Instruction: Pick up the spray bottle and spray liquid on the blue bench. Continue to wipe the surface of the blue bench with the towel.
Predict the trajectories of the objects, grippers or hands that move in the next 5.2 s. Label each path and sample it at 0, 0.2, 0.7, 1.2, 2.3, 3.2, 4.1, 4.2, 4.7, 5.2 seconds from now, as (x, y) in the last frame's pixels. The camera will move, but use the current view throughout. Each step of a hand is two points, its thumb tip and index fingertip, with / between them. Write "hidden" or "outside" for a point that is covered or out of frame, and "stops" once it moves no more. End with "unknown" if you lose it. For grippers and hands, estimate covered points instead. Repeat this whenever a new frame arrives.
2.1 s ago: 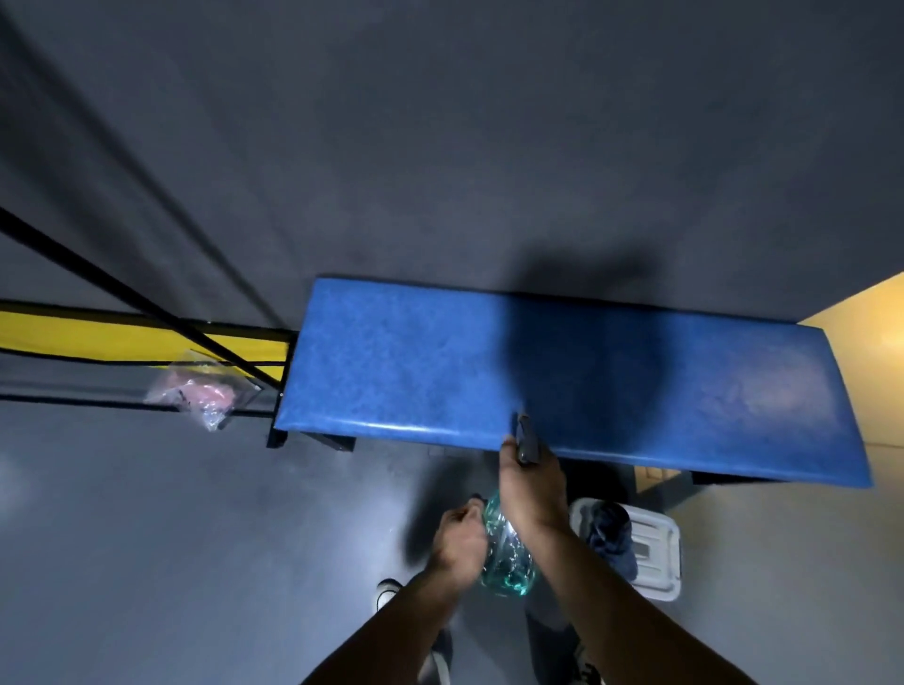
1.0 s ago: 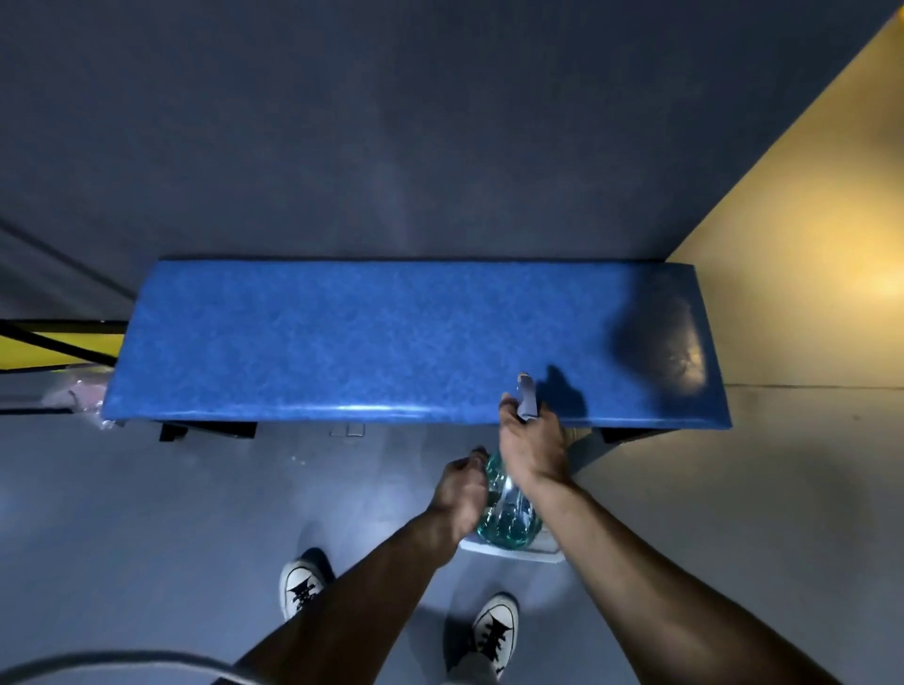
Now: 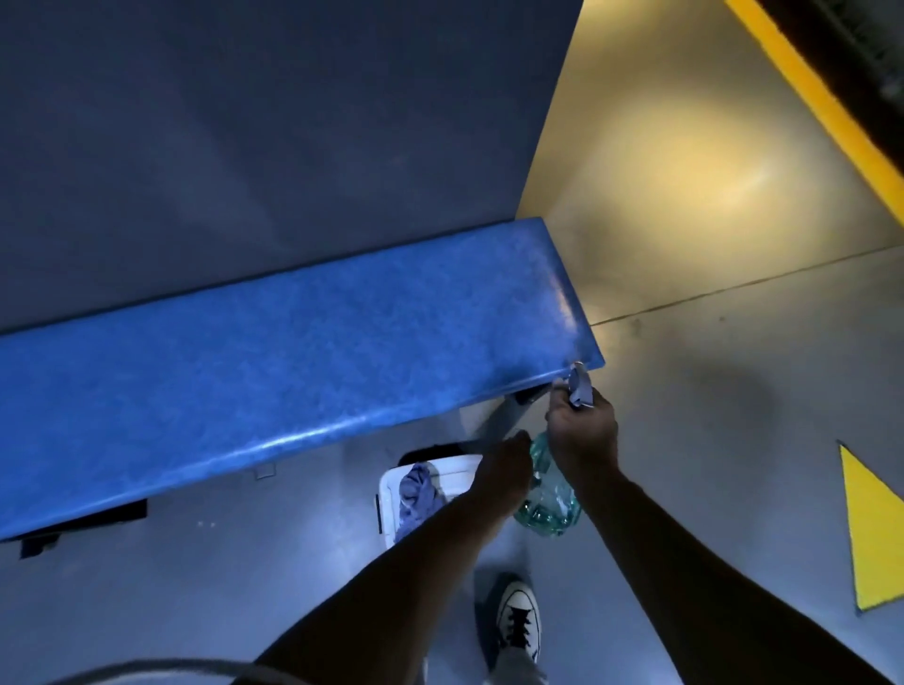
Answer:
green spray bottle: (549, 487) (578, 486) (590, 477) (531, 494) hidden hidden hidden hidden hidden hidden
purple-blue towel: (418, 499) (418, 499) (418, 499) (426, 494) (349, 466) outside outside outside outside outside
left hand: (530, 439)/(552, 454) (546, 436)/(567, 460) (535, 485)/(550, 484) (440, 494)/(422, 489) (327, 476)/(323, 469) outside outside outside outside outside
right hand: (560, 382)/(553, 398) (571, 374)/(569, 388) (610, 456)/(624, 461) (540, 491)/(550, 492) (355, 453)/(364, 433) outside outside outside outside outside

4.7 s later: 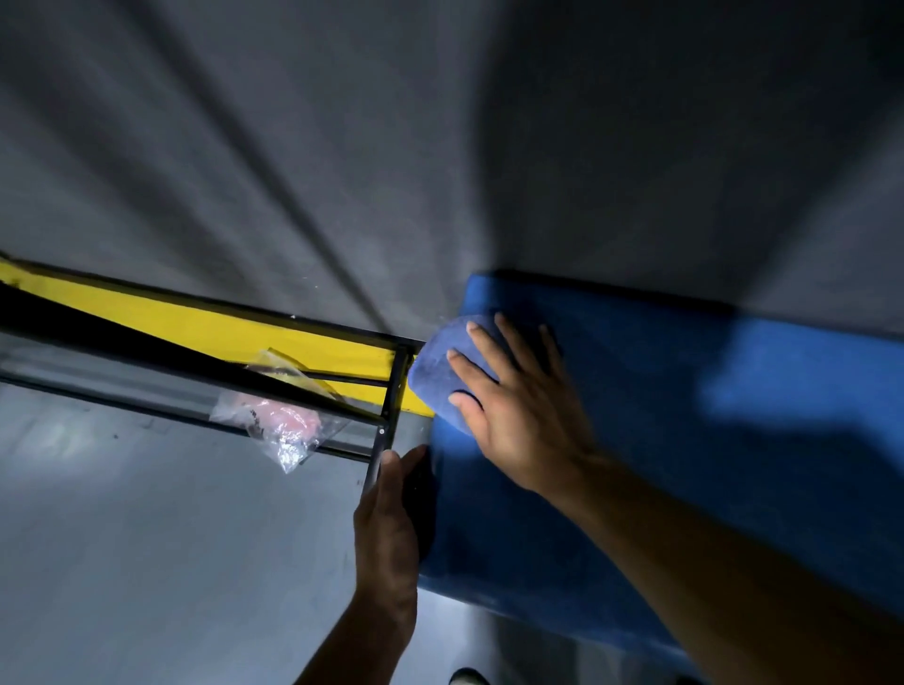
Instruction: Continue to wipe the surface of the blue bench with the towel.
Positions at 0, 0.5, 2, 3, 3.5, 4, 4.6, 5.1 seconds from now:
purple-blue towel: (459, 367) (466, 446) (649, 489) (751, 585) (805, 355) (877, 543) outside outside
left hand: (396, 449)/(440, 454) (381, 447)/(422, 455) (523, 469)/(527, 426) (560, 495)/(561, 432) (673, 522)/(668, 454) (680, 526)/(667, 457) (804, 545)/(790, 483) (826, 553)/(803, 487)
right hand: (462, 395)/(465, 360) (448, 493)/(458, 442) (610, 554)/(610, 478) (716, 651)/(699, 569) (792, 405)/(784, 343) (838, 586)/(823, 513) outside/(894, 539) outside

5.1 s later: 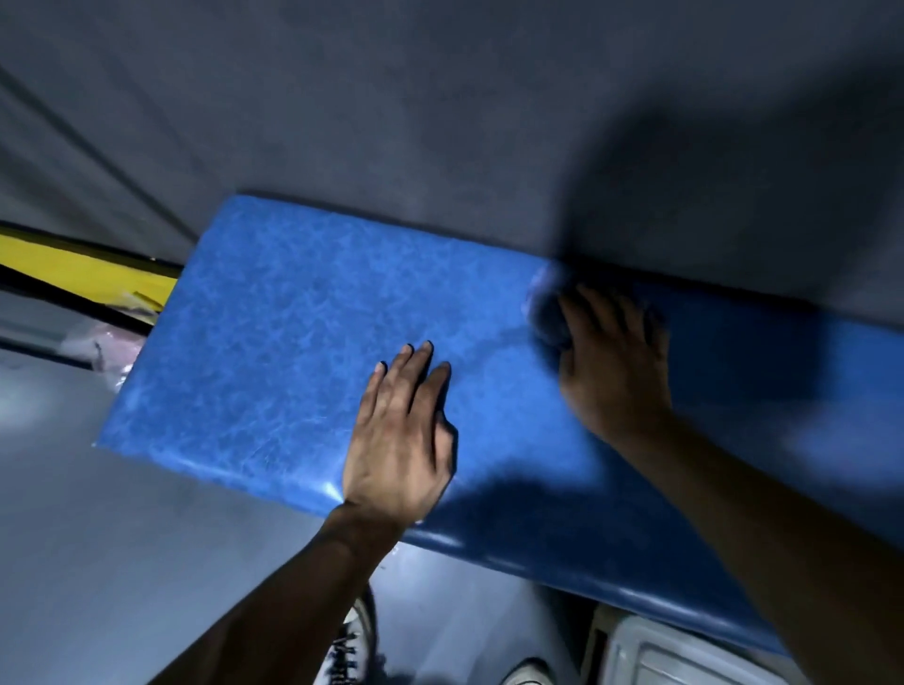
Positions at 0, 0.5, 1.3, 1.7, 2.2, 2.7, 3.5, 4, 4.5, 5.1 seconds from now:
purple-blue towel: (572, 311) (634, 531) (710, 407) (788, 576) (814, 344) outside outside outside outside outside
left hand: (436, 417)/(437, 367) (553, 472)/(577, 427) (581, 479)/(601, 430) (743, 524)/(737, 474) (717, 523)/(725, 464) (724, 520)/(729, 471) (857, 552)/(847, 495) outside outside outside
right hand: (572, 362)/(569, 304) (622, 598)/(627, 518) (715, 476)/(698, 403) (784, 649)/(781, 563) (811, 386)/(811, 329) outside outside outside outside outside

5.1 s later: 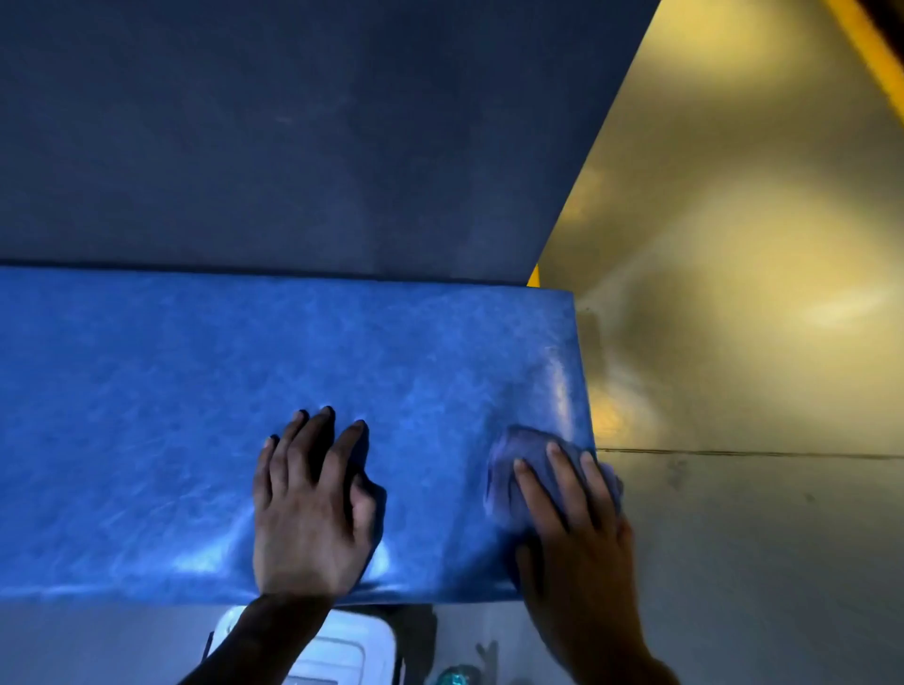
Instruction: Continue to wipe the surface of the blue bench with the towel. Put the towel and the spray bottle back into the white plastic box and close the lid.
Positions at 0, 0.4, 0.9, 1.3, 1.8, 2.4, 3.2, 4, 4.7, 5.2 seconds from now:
green spray bottle: (456, 677) (456, 677) (456, 677) (456, 677) (456, 677) (456, 677) (456, 677) (456, 677) (456, 677) outside
purple-blue towel: (544, 480) (534, 303) (520, 550) outside outside outside outside outside outside outside
white plastic box lid: (322, 657) (322, 657) (322, 657) (322, 657) (322, 657) (322, 657) outside outside outside outside
left hand: (357, 479)/(352, 429) (359, 476)/(354, 426) (359, 484)/(355, 436) outside outside outside outside/(205, 681) outside outside outside
right hand: (520, 541)/(521, 471) (536, 335)/(540, 301) (498, 608)/(519, 551) outside outside outside outside outside outside outside

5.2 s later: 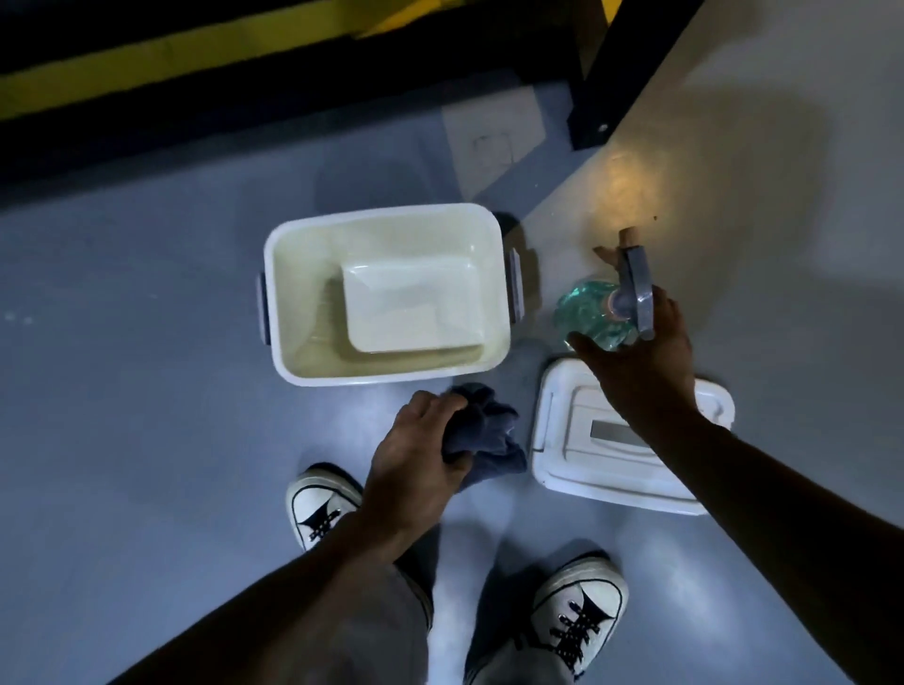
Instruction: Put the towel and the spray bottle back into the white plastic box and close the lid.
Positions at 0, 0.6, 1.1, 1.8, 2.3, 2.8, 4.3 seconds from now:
green spray bottle: (599, 311) (426, 286) (427, 298) (396, 293) (396, 293) (396, 293) hidden
purple-blue towel: (477, 432) (338, 312) (380, 323) (356, 323) (356, 323) (356, 323) hidden
white plastic box lid: (629, 438) (629, 438) (629, 438) (630, 432) (644, 425) (546, 344) (395, 300)
left hand: (465, 454)/(466, 404) (308, 280)/(277, 279) (344, 313)/(353, 302) (564, 408)/(551, 394) (558, 413)/(561, 397) (404, 338)/(417, 328) (272, 279)/(253, 316)
right hand: (571, 336)/(617, 290) (394, 313)/(417, 237) (414, 312)/(418, 254) (697, 431)/(726, 428) (738, 436)/(747, 442) (682, 347)/(688, 339) (476, 275)/(501, 282)

